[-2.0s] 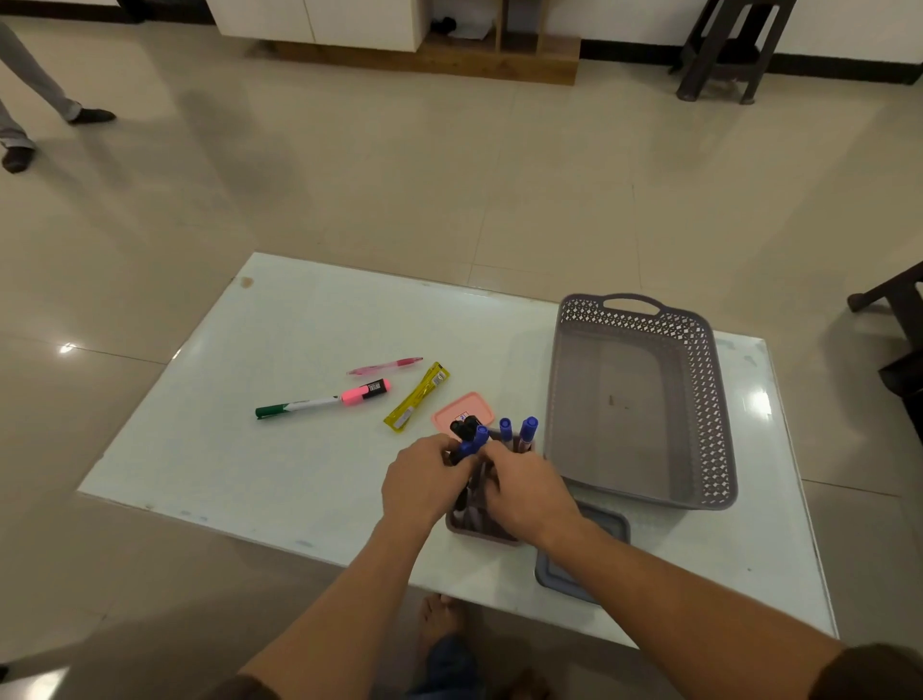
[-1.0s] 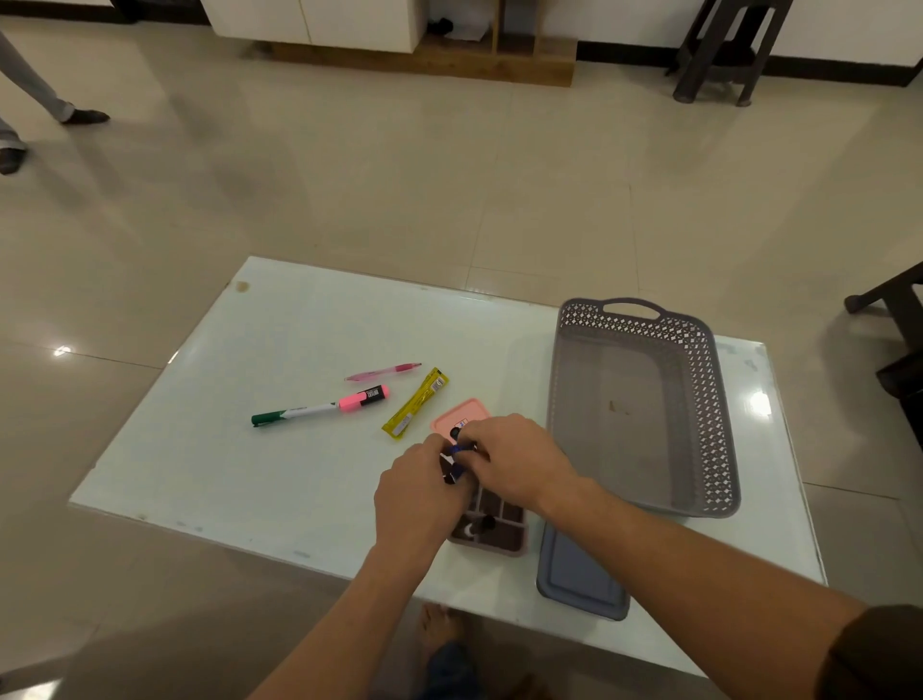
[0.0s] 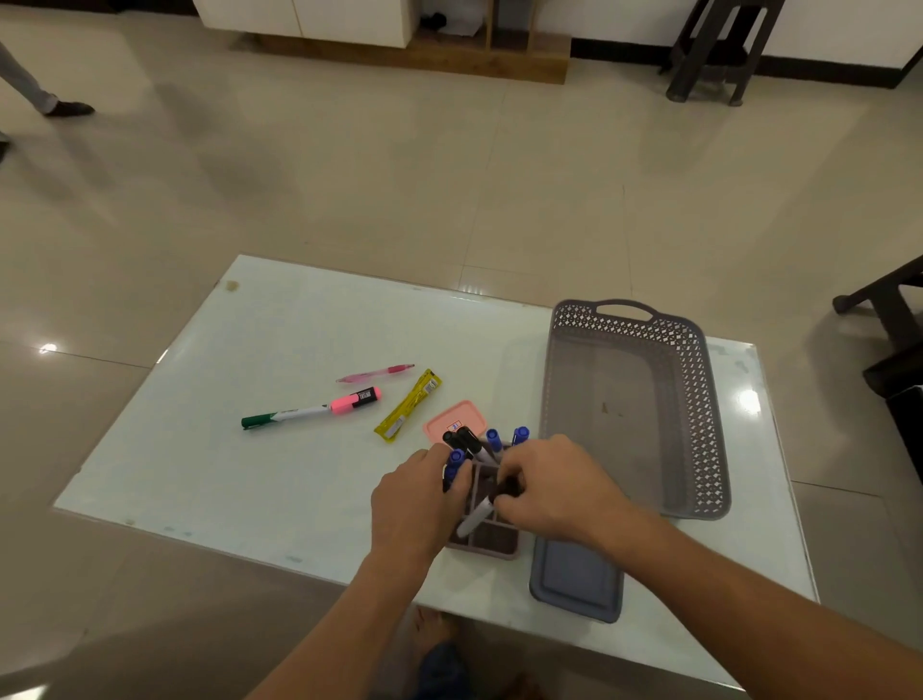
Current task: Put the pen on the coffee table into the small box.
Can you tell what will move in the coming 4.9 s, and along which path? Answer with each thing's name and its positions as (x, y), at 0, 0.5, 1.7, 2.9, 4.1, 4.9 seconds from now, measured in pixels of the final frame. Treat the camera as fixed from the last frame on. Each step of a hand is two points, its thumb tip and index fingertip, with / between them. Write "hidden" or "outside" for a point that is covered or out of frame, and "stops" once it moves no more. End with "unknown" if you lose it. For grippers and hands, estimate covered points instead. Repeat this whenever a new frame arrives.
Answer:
pink highlighter: (355, 400) (355, 400) (355, 400) (362, 395) (481, 508) (483, 506)
thin pink pen: (376, 374) (376, 374) (376, 374) (372, 374) (503, 474) (485, 463)
black-capped white marker: (486, 508) (534, 470) (517, 481) (521, 519) stops
left hand: (470, 457)/(451, 460) (468, 463)/(450, 469) (408, 414)/(393, 411) (350, 396)/(338, 390) (497, 500)/(481, 490) (455, 484)/(437, 477)
right hand: (501, 497)/(503, 495) (536, 467)/(543, 464) (511, 450)/(538, 429) (407, 365)/(403, 359) (512, 461)/(509, 465) (540, 427)/(538, 418)

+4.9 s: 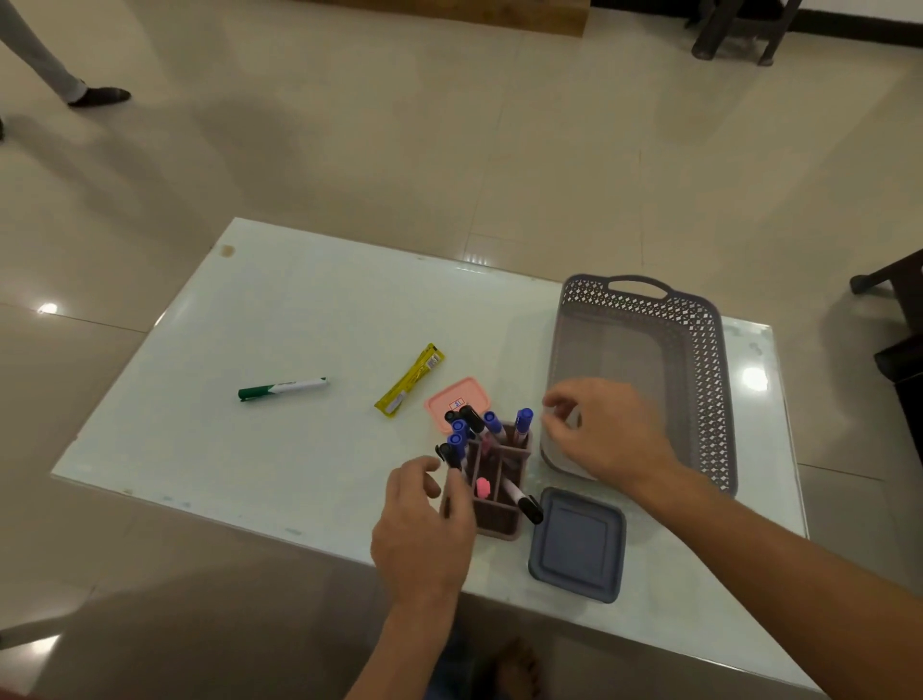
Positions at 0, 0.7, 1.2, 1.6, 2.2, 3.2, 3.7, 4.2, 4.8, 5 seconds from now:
black-capped white marker: (475, 421) (475, 424) (476, 417) (474, 395) (473, 395) (479, 384) (493, 398) (527, 434) (514, 429) (517, 429)
black-capped white marker: (454, 419) (462, 422) (464, 410) (466, 399) (463, 397) (473, 397) (485, 409) (521, 450) stops
pair of blue-capped markers: (509, 426) (496, 424) (504, 419) (507, 423) (500, 422) (505, 408) (560, 441) (546, 472) (533, 477) (533, 475)
left hand: (456, 467)/(438, 459) (476, 409)/(453, 421) (482, 401)/(467, 384) (472, 371)/(455, 354) (475, 369)/(448, 360) (473, 357)/(444, 362) (481, 367)/(449, 377) (508, 397)/(498, 394) (505, 387)/(489, 389) (508, 390)/(491, 391)
right hand: (546, 411)/(544, 400) (492, 415)/(478, 393) (499, 414)/(483, 393) (532, 419)/(526, 382) (486, 430)/(485, 407) (505, 404)/(506, 410) (576, 420)/(573, 422) (546, 466)/(549, 468) (523, 481)/(536, 468) (524, 480)/(539, 467)

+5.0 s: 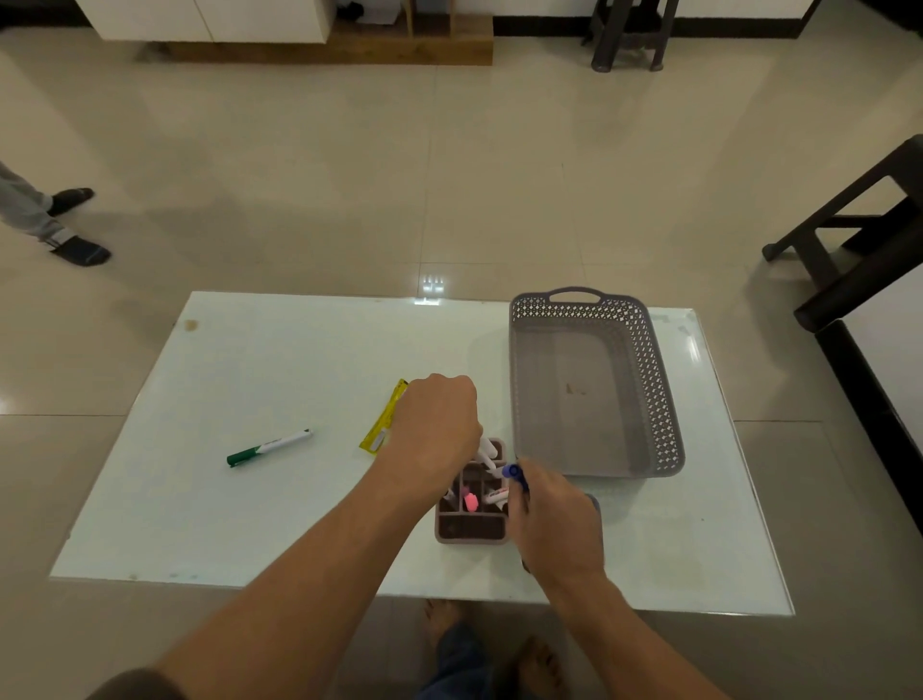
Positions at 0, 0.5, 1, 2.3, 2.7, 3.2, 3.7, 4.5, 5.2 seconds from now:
black-capped white marker: (486, 446) (490, 445) (493, 440) (482, 435) (485, 433) (483, 435) (489, 433) (501, 444) (532, 455)
black-capped white marker: (486, 460) (487, 457) (491, 452) (480, 445) (483, 443) (479, 446) (483, 440) (497, 455) (448, 435)
pair of blue-capped markers: (508, 482) (507, 484) (504, 486) (491, 494) (495, 491) (490, 474) (509, 484) (509, 498) (509, 498)
left hand: (473, 414)/(458, 418) (476, 411)/(461, 416) (480, 406)/(464, 408) (469, 400)/(454, 403) (468, 402)/(454, 403) (463, 404)/(453, 401) (467, 400)/(460, 395) (486, 408)/(473, 413) (446, 414)/(443, 398)
right hand: (502, 488)/(512, 474) (507, 470)/(511, 460) (506, 478)/(510, 468) (493, 521)/(500, 495) (488, 486)/(509, 498) (491, 490)/(505, 496) (515, 477)/(518, 487) (518, 449)/(518, 413) (523, 459)/(518, 453)

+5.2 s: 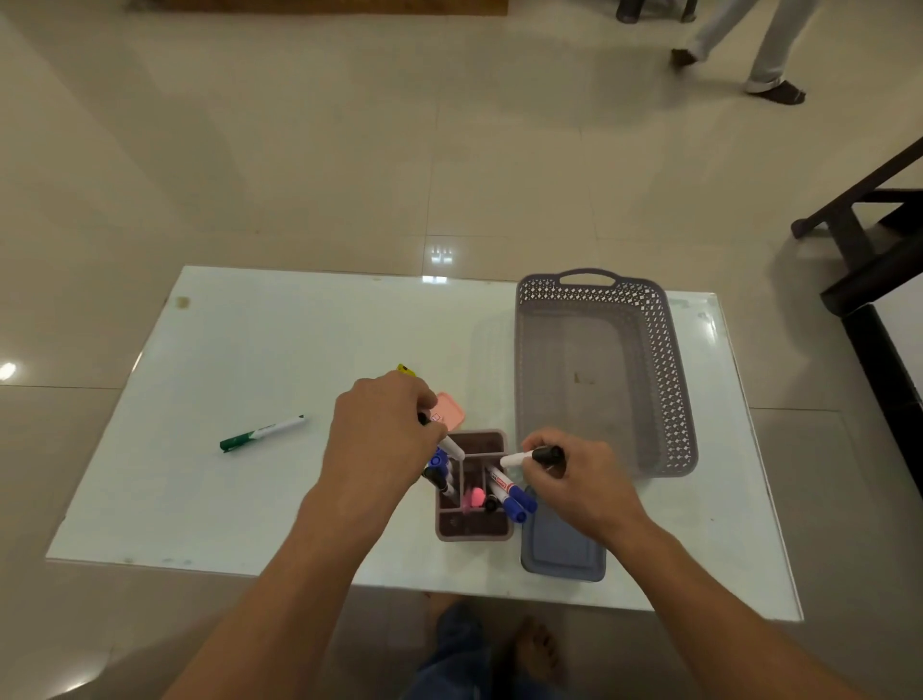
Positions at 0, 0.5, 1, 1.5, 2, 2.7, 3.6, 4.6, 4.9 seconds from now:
black-capped white marker: (534, 456) (514, 459) (520, 469) (508, 468) (514, 495) (498, 469) (501, 480) (503, 473) (512, 483)
black-capped white marker: (443, 437) (464, 467) (460, 472) (450, 466) (448, 466) (445, 464) (441, 466) (440, 463) (462, 451)
left hand: (441, 416)/(438, 397) (472, 441)/(468, 418) (466, 449)/(459, 425) (455, 446)/(447, 422) (451, 446)/(448, 424) (446, 442)/(447, 425) (450, 448)/(447, 428) (443, 446)/(443, 427) (462, 430)/(460, 418)
right hand: (524, 460)/(519, 454) (506, 458)/(500, 448) (503, 468)/(493, 451) (503, 476)/(510, 479) (472, 500)/(496, 502) (515, 478)/(523, 492) (521, 488)/(523, 502) (519, 463)/(533, 503) (515, 478)/(522, 499)

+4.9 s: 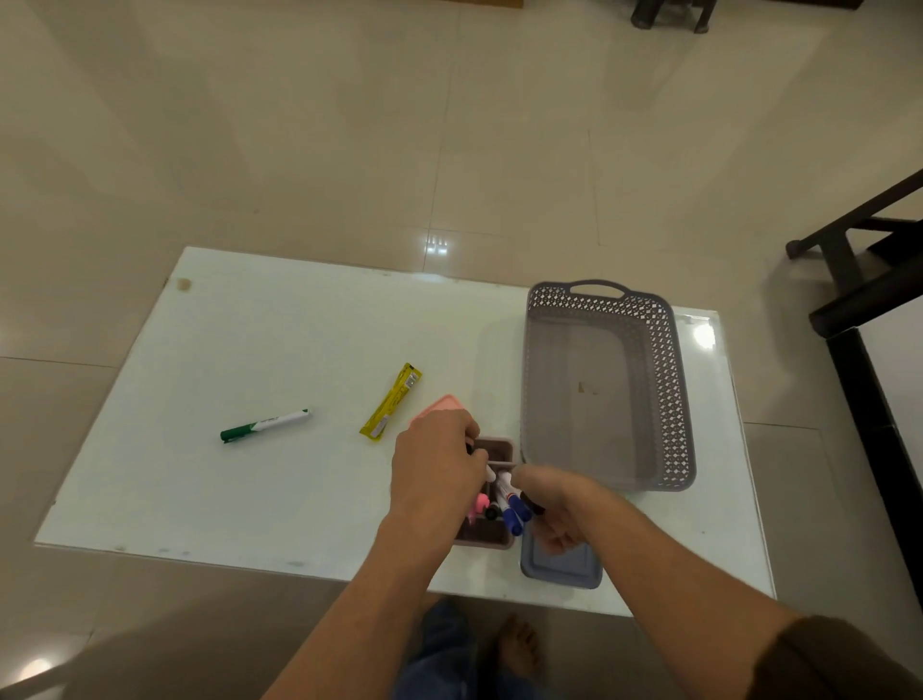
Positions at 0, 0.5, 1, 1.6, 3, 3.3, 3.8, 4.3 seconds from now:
black-capped white marker: (519, 491) (529, 513) (540, 513) (530, 503) (513, 471) stops
black-capped white marker: (479, 460) (461, 456) (455, 442) (456, 437) (500, 436) (485, 451) (464, 465) hidden
pair of blue-capped markers: (515, 511) (514, 512) (515, 501) (516, 489) (521, 498) stops
bunch of blue- and black-capped markers: hidden hidden hidden hidden (451, 464) (450, 483) (440, 500) (457, 499)
left hand: (479, 439)/(478, 427) (458, 431)/(454, 411) (447, 417)/(448, 396) (447, 418)/(447, 396) (469, 469)/(460, 440) (461, 479)/(454, 471) (446, 482)/(447, 473) (425, 468)/(450, 480)
right hand: (523, 486)/(529, 508) (487, 503)/(510, 518) (496, 510)/(511, 519) (495, 492)/(515, 495) (498, 424)/(488, 434) (483, 451)/(468, 452) (459, 468)/(460, 474) (441, 465)/(452, 477)

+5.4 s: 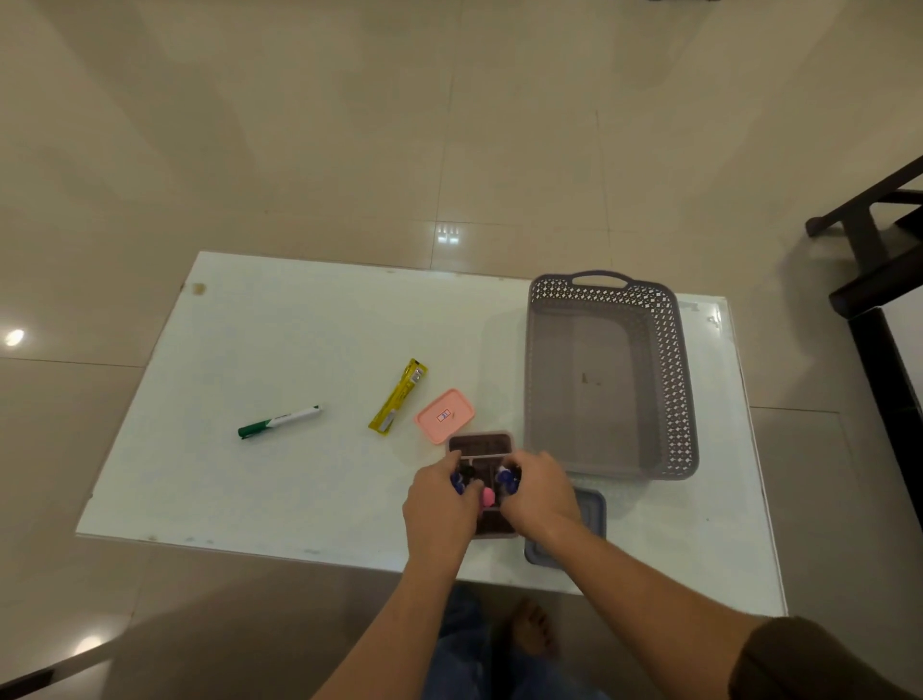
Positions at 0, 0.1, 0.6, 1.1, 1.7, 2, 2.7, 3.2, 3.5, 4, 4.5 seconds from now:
green-capped white marker: (280, 420) (280, 420) (280, 420) (280, 420) (280, 420) (287, 419) (350, 335) (452, 442) (453, 445) (446, 446) (451, 437)
mauve compartment organizer box: (483, 485) (483, 485) (483, 485) (481, 485) (453, 459) stops
pair of blue-capped markers: (506, 479) (509, 479) (508, 470) (508, 462) (477, 435) stops
bunch of blue- and black-capped markers: (461, 479) (464, 479) (452, 479) (448, 481) (427, 464) stops
left hand: (475, 474)/(464, 449) (476, 472)/(462, 447) (463, 463)/(450, 448) (458, 458)/(448, 451) (399, 418)/(379, 421) (277, 441)/(277, 414) (353, 319)/(350, 325) (408, 378)/(397, 403) (388, 394)/(385, 413) (384, 374)/(385, 405) (374, 409)/(382, 429)
right hand: (497, 494)/(499, 471) (502, 495)/(499, 473) (493, 475)/(499, 456) (489, 454)/(495, 452) (457, 426)/(467, 431) (472, 351)/(480, 352) (383, 347)/(390, 345) (456, 426)/(471, 417) (452, 422)/(455, 403) (450, 423)/(449, 409) (483, 331)/(487, 345)

